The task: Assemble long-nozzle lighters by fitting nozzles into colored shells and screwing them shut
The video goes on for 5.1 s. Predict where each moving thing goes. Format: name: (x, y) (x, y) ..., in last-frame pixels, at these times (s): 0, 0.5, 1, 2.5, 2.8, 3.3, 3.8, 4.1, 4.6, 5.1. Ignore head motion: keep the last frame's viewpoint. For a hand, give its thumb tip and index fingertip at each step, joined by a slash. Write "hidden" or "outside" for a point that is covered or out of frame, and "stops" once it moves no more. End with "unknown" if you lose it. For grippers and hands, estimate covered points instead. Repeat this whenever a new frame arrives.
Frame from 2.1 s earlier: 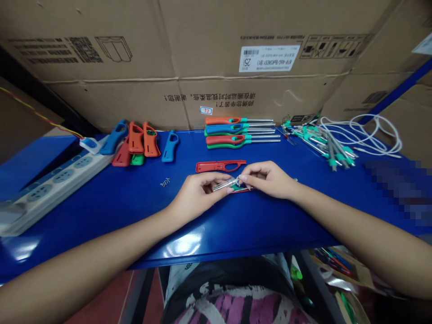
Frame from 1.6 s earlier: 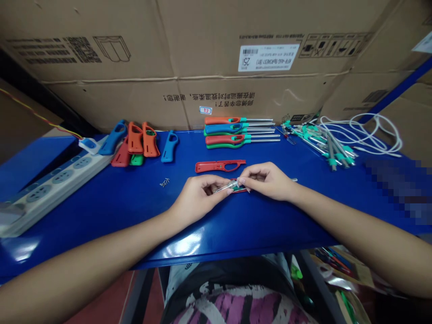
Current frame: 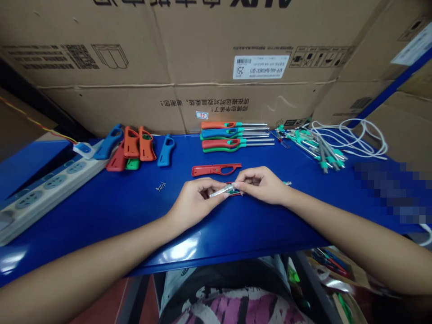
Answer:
left hand: (230, 194)/(230, 190) (223, 192)/(224, 181) (217, 193)/(219, 190) (218, 191)/(217, 191) (218, 192)/(217, 191) (217, 191)/(216, 191) (219, 191)/(218, 192) (219, 191)/(218, 191) (218, 190)/(219, 191) (213, 191)/(215, 189)
right hand: (232, 191)/(235, 190) (235, 173)/(231, 176) (239, 168)/(234, 173) (238, 198)/(223, 191) (240, 199)/(223, 193) (241, 200)/(223, 193) (239, 198)/(221, 191) (238, 197)/(222, 191) (238, 196)/(223, 191) (244, 187)/(236, 185)

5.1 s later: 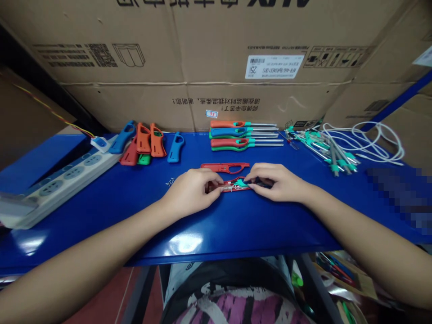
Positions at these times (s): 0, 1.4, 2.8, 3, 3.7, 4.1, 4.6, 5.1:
red shell cover half: (225, 167) (225, 167) (233, 170) (234, 174) (233, 185) (233, 184) (233, 185) (234, 181)
left hand: (222, 189)/(223, 187) (227, 193)/(238, 187) (225, 174)/(219, 171) (224, 178)/(224, 168) (225, 193)/(227, 182) (227, 192)/(228, 183) (225, 195)/(225, 184) (228, 190)/(226, 181)
right hand: (252, 186)/(245, 184) (252, 183)/(245, 182) (250, 175)/(243, 158) (248, 180)/(243, 167) (246, 192)/(241, 180) (247, 189)/(242, 179) (246, 192)/(240, 180) (248, 188)/(244, 181)

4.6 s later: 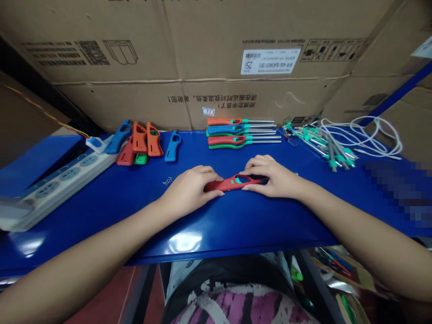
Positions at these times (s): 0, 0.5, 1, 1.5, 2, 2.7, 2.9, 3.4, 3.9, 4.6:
red lighter body with long nozzle: (238, 185) (237, 181) (237, 177) (237, 180) (232, 168) (227, 163) (226, 164) (231, 170) (235, 179) (234, 182)
red shell cover half: (231, 183) (232, 179) (232, 175) (231, 178) (226, 167) (221, 163) (221, 166) (225, 170) (229, 179) (228, 181)
green nozzle collar: hidden hidden hidden (293, 166) (278, 161) (263, 156) (259, 156) (247, 168) (251, 177) (252, 180)
left hand: (223, 193)/(223, 182) (226, 188)/(224, 179) (221, 178)/(220, 175) (228, 187)/(228, 175) (218, 176)/(216, 168) (214, 171)/(214, 163) (218, 167)/(213, 182) (225, 173)/(220, 180) (224, 187)/(223, 174) (227, 188)/(224, 188)
right hand: (244, 189)/(238, 177) (245, 185)/(242, 178) (245, 181)/(247, 177) (244, 189)/(235, 175) (243, 176)/(236, 158) (263, 157)/(259, 157) (261, 157)/(257, 155) (250, 171)/(243, 164) (248, 180)/(252, 179) (249, 180)/(253, 181)

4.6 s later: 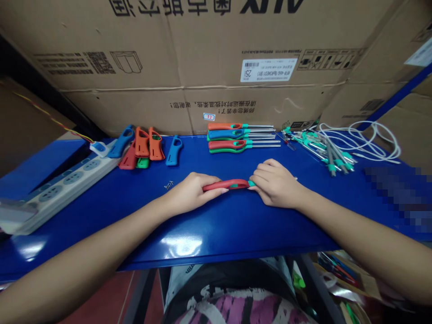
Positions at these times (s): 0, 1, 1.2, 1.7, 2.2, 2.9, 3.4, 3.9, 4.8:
red lighter body with long nozzle: (234, 185) (235, 186) (238, 188) (243, 190) (237, 197) (241, 194) (249, 191) stops
red shell cover half: (227, 184) (229, 184) (230, 187) (233, 189) (232, 196) (236, 193) (243, 191) stops
green nozzle collar: (252, 184) (255, 181) (255, 183) (260, 184) hidden hidden hidden hidden (269, 181)
small red-handled screwdriver: (288, 143) (288, 143) (290, 139) (295, 130) (179, 168) (193, 151) (239, 146) stops
small metal screw: hidden hidden hidden hidden hidden (171, 166) (214, 164) (216, 169) (219, 174)
left hand: (227, 191)/(224, 192) (224, 191)/(227, 177) (223, 194)/(229, 178) (218, 199)/(219, 188) (228, 210)/(226, 195) (232, 207)/(228, 193) (220, 172)/(216, 163) (218, 172)/(218, 171) (221, 176)/(222, 177)
right hand: (249, 184)/(253, 185) (253, 188)/(255, 183) (277, 152)/(278, 147) (288, 132)/(286, 131) (189, 161)/(191, 164) (203, 137)/(207, 145) (253, 118)/(250, 138) (251, 122)/(248, 139) (251, 128)/(248, 141)

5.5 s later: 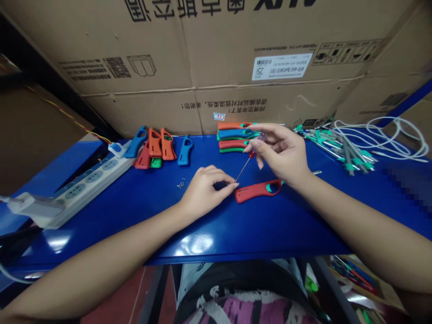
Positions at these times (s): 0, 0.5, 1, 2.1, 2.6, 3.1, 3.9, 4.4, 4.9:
red lighter body with long nozzle: (263, 191) (258, 192) (255, 194) (249, 195) stops
red shell cover half: (257, 190) (255, 191) (253, 192) (248, 194) stops
small red-handled screwdriver: (250, 157) (247, 166) (246, 167) (245, 173) stops
small metal screw: (236, 183) (241, 190) (242, 192) hidden hidden hidden hidden hidden hidden
left hand: (237, 185)/(236, 187) (242, 193)/(240, 196) (243, 193)/(242, 196) (242, 204)/(244, 189) (242, 204)/(240, 194) stops
right hand: (251, 142)/(248, 132) (241, 168)/(235, 148) (240, 171)/(233, 153) (240, 176)/(233, 160) (237, 176)/(233, 161) (244, 169)/(231, 160) (244, 172)/(227, 163) (242, 169)/(226, 159) (237, 174)/(234, 167)

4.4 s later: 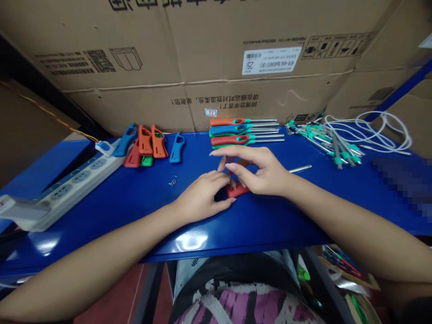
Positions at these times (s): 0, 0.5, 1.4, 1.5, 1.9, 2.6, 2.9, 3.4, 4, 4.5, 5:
right hand: (231, 165)/(215, 155) (226, 170)/(223, 163) (226, 175)/(225, 167) (228, 178)/(218, 171) (226, 173)/(228, 169) (230, 165)/(214, 160) (228, 172)/(222, 167) (226, 175)/(224, 164) (226, 179)/(218, 170) (226, 180)/(225, 179) (222, 181)/(219, 182)

